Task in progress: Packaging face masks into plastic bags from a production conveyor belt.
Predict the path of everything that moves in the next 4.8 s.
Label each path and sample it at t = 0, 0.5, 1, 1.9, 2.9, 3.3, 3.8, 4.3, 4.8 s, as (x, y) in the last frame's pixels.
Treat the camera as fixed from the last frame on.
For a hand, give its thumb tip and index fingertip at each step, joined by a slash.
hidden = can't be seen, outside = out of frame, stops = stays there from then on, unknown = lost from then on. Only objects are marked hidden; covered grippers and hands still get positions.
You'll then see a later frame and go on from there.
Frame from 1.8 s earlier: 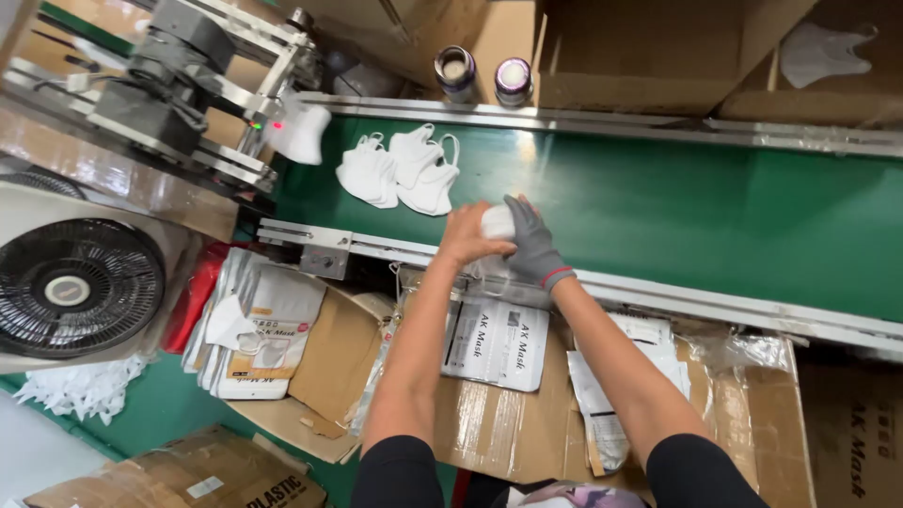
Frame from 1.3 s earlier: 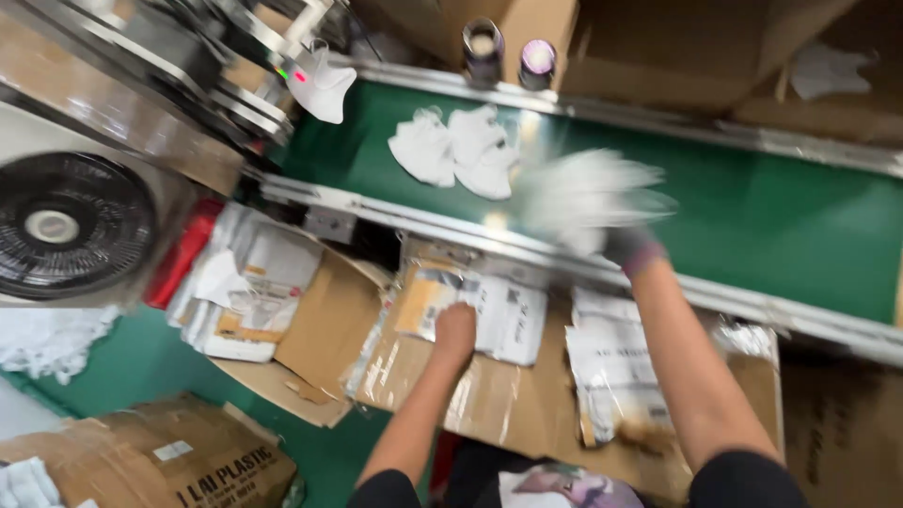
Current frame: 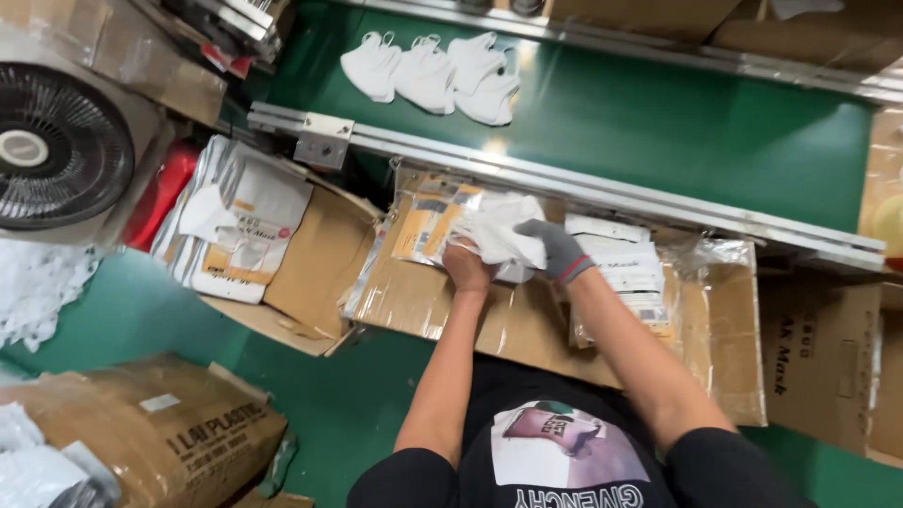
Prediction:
stack of white face masks: (499, 231) (525, 213) (566, 221) hidden hidden hidden hidden hidden hidden
AK Mask plastic bag: (444, 226) (488, 213) (580, 165) (543, 245) (581, 270) (584, 275) hidden hidden hidden
pile of filled mask bags: (618, 279) (618, 279) (618, 279) (618, 279) (591, 298) (602, 305) (760, 286) (843, 413) (822, 401)
left hand: (488, 243)/(489, 237) (496, 224)/(493, 224) (559, 222)/(541, 209) (532, 199)/(530, 204) (602, 320)/(576, 255) (593, 334)/(581, 271) (550, 208)/(555, 195) (774, 263)/(778, 259) (820, 399)/(883, 413)
right hand: (520, 226)/(510, 227) (537, 224)/(557, 216) (581, 202)/(579, 205) (544, 218)/(557, 217) (609, 261)/(637, 250) (605, 273)/(614, 278) (798, 326)/(811, 299) (890, 410)/outside (822, 438)/(861, 454)

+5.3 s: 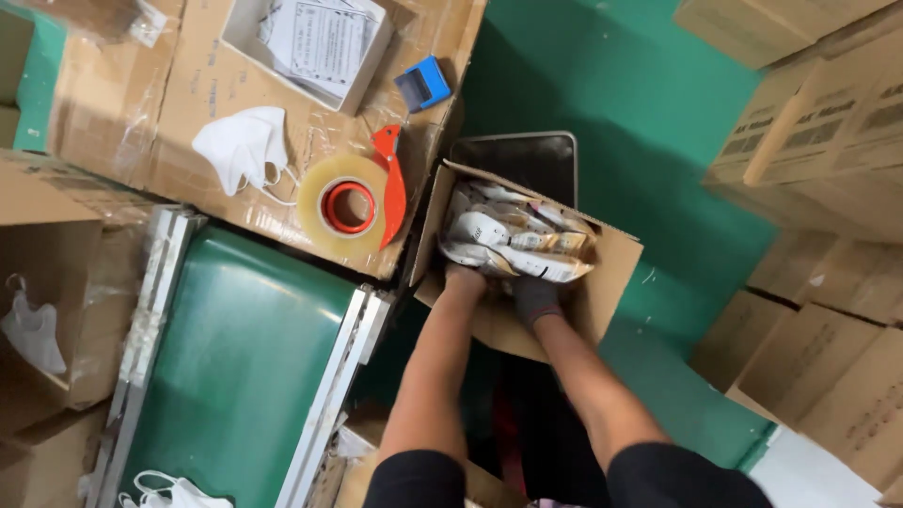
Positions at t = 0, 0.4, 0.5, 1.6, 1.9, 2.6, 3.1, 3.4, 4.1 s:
pile of filled mask bags: (514, 237) (518, 232) (508, 247) (450, 325) stops
stack of white face masks: (181, 497) (181, 497) (181, 497) (181, 497) (181, 497) (181, 497) (209, 480) (174, 468) (210, 462)
left hand: (492, 272)/(485, 246) (496, 292)/(495, 247) (481, 260)/(480, 220) outside outside outside outside outside outside
right hand: (507, 284)/(515, 266) (510, 270)/(514, 250) (502, 233)/(511, 201) unknown

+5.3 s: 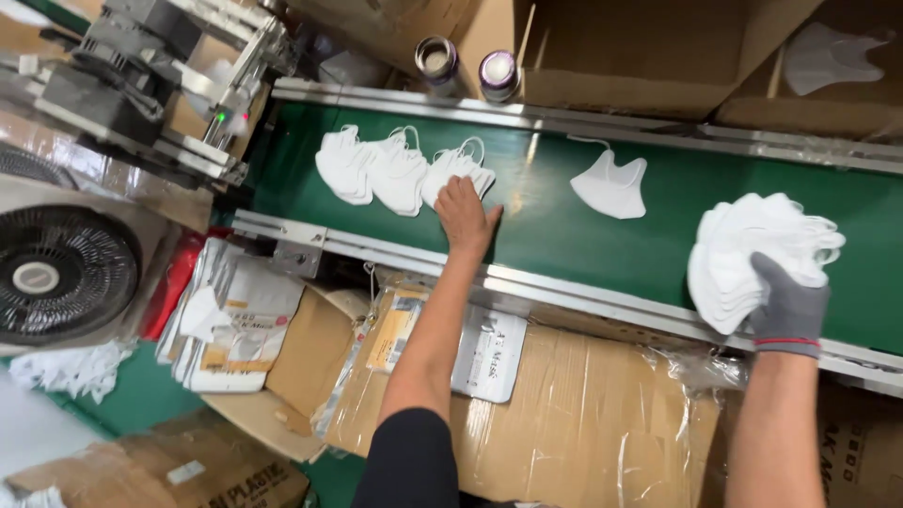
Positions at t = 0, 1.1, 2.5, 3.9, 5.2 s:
stack of white face masks: (755, 258) (649, 252) (726, 268) (855, 271) (503, 340)
AK Mask plastic bag: (416, 339) (416, 339) (416, 339) (416, 339) (460, 327)
left hand: (505, 209)/(473, 181) (614, 265)/(599, 231) (671, 268)/(661, 259) (618, 346)/(606, 331) (488, 327)/(490, 322)
right hand: (747, 254)/(769, 219) (636, 278)/(664, 237) outside (676, 304)/(698, 277) (518, 324)/(534, 302)

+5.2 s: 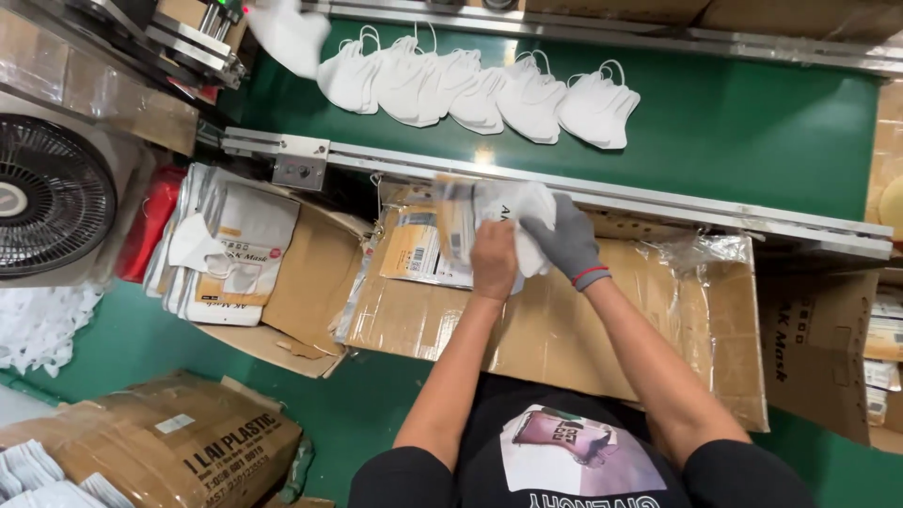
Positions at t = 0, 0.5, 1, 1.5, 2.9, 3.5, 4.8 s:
stack of white face masks: (528, 223) (545, 217) hidden hidden hidden hidden hidden
AK Mask plastic bag: (480, 219) (536, 174) (539, 240) (550, 251) (655, 291) stops
stack of white face masks: (597, 110) (597, 110) (597, 110) (597, 110) (667, 83) (634, 72) (569, 133)
left hand: (500, 226)/(501, 221) (533, 206)/(531, 192) (539, 200)/(538, 192) (532, 186)/(527, 192) (655, 141)/(651, 128) (585, 130)/(571, 106) (514, 117)/(509, 112)
right hand: (527, 224)/(541, 204) (557, 209)/(556, 194) (567, 223)/(567, 217) (587, 268)/(585, 267) (667, 109)/(681, 94) (633, 105)/(636, 83) (587, 154)/(594, 113)

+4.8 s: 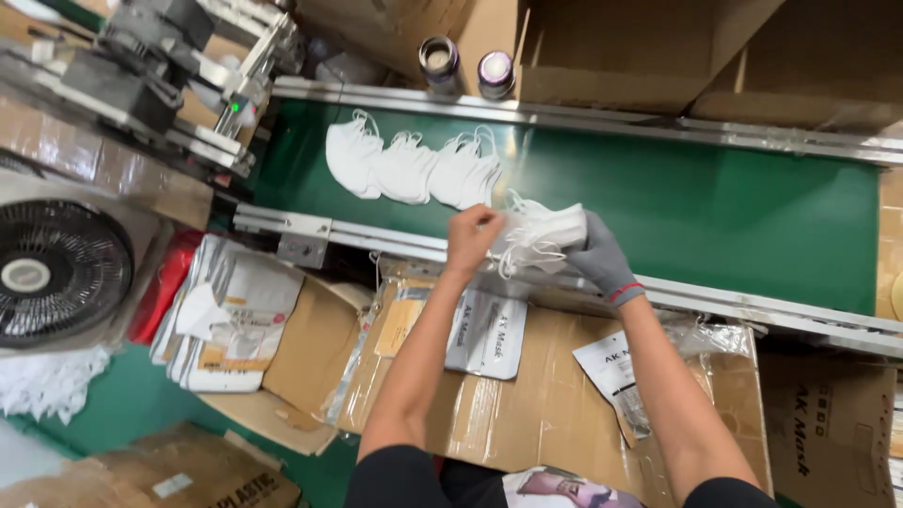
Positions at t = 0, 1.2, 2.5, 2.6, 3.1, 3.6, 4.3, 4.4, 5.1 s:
AK Mask plastic bag: (615, 381) (615, 381) (615, 381) (615, 381) (615, 381) (615, 381) (634, 338) (614, 327) (600, 313)
stack of white face masks: (543, 234) (583, 251) (512, 377) (488, 431) hidden hidden hidden hidden hidden
AK Mask plastic bag: (423, 325) (432, 323) (536, 270) (479, 304) (509, 398) (495, 373) (631, 409) (615, 397) (606, 366)
stack of white face masks: (466, 174) (466, 174) (466, 174) (466, 174) (466, 174) (466, 174) (466, 174) (466, 174) (645, 196)
left hand: (494, 214)/(489, 208) (453, 332)/(451, 333) (513, 345)/(497, 322) (504, 340)/(505, 316) (505, 374)/(497, 357) (478, 299)/(475, 303) (613, 374)/(599, 349) (601, 365)/(583, 339) (564, 191)/(560, 193)
right hand: (565, 250)/(569, 210) (584, 264)/(602, 243) (542, 324)/(544, 312) (532, 324)/(535, 300) (532, 345)/(531, 333) (534, 380)/(537, 377) (641, 401)/(659, 387) (638, 377)/(655, 364) (635, 196)/(654, 185)

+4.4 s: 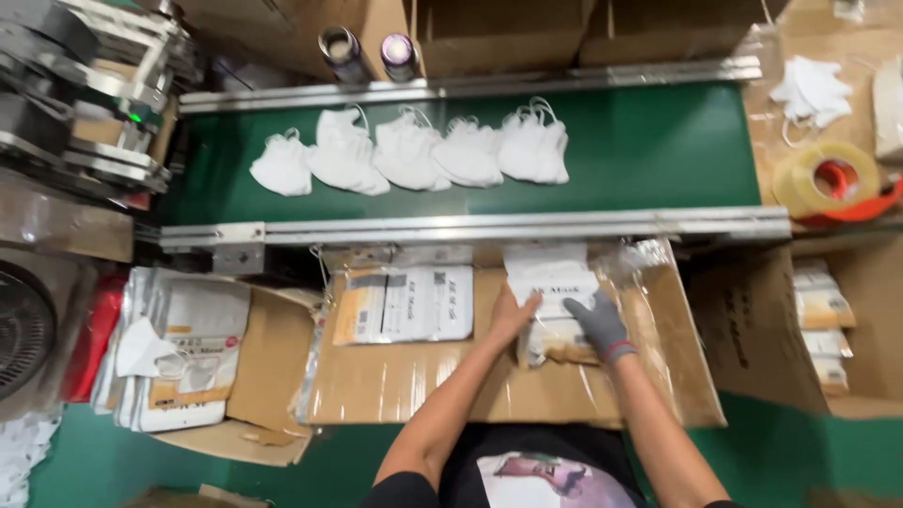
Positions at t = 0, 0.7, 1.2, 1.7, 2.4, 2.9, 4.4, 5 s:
AK Mask plastic bag: (546, 260) (530, 248) (530, 248) (530, 248) hidden hidden hidden hidden
AK Mask plastic bag: (557, 317) (542, 283) stops
stack of white face masks: (533, 147) (541, 131) (527, 133) (515, 124) (432, 161) (461, 169) (456, 239) (432, 252)
single white face mask: hidden (346, 5) (346, 5) (451, 76) (480, 11) hidden hidden hidden
AK Mask plastic bag: (392, 305) (392, 305) (392, 305) (392, 305) (392, 305) (392, 305) (374, 299) (373, 296)
left hand: (542, 297)/(522, 279) (478, 150)/(476, 153) (487, 155)/(482, 153) (456, 170)/(443, 165) (434, 182)/(430, 174) (457, 197)/(442, 161) (416, 285)/(407, 287) (418, 285)/(417, 281)
right hand: (574, 297)/(588, 284) (538, 137)/(553, 126) (533, 134)/(531, 127) (519, 136)/(528, 119) (509, 117)/(507, 114) (478, 189)/(476, 151) (475, 237)/(475, 221) (457, 249)/(452, 242)

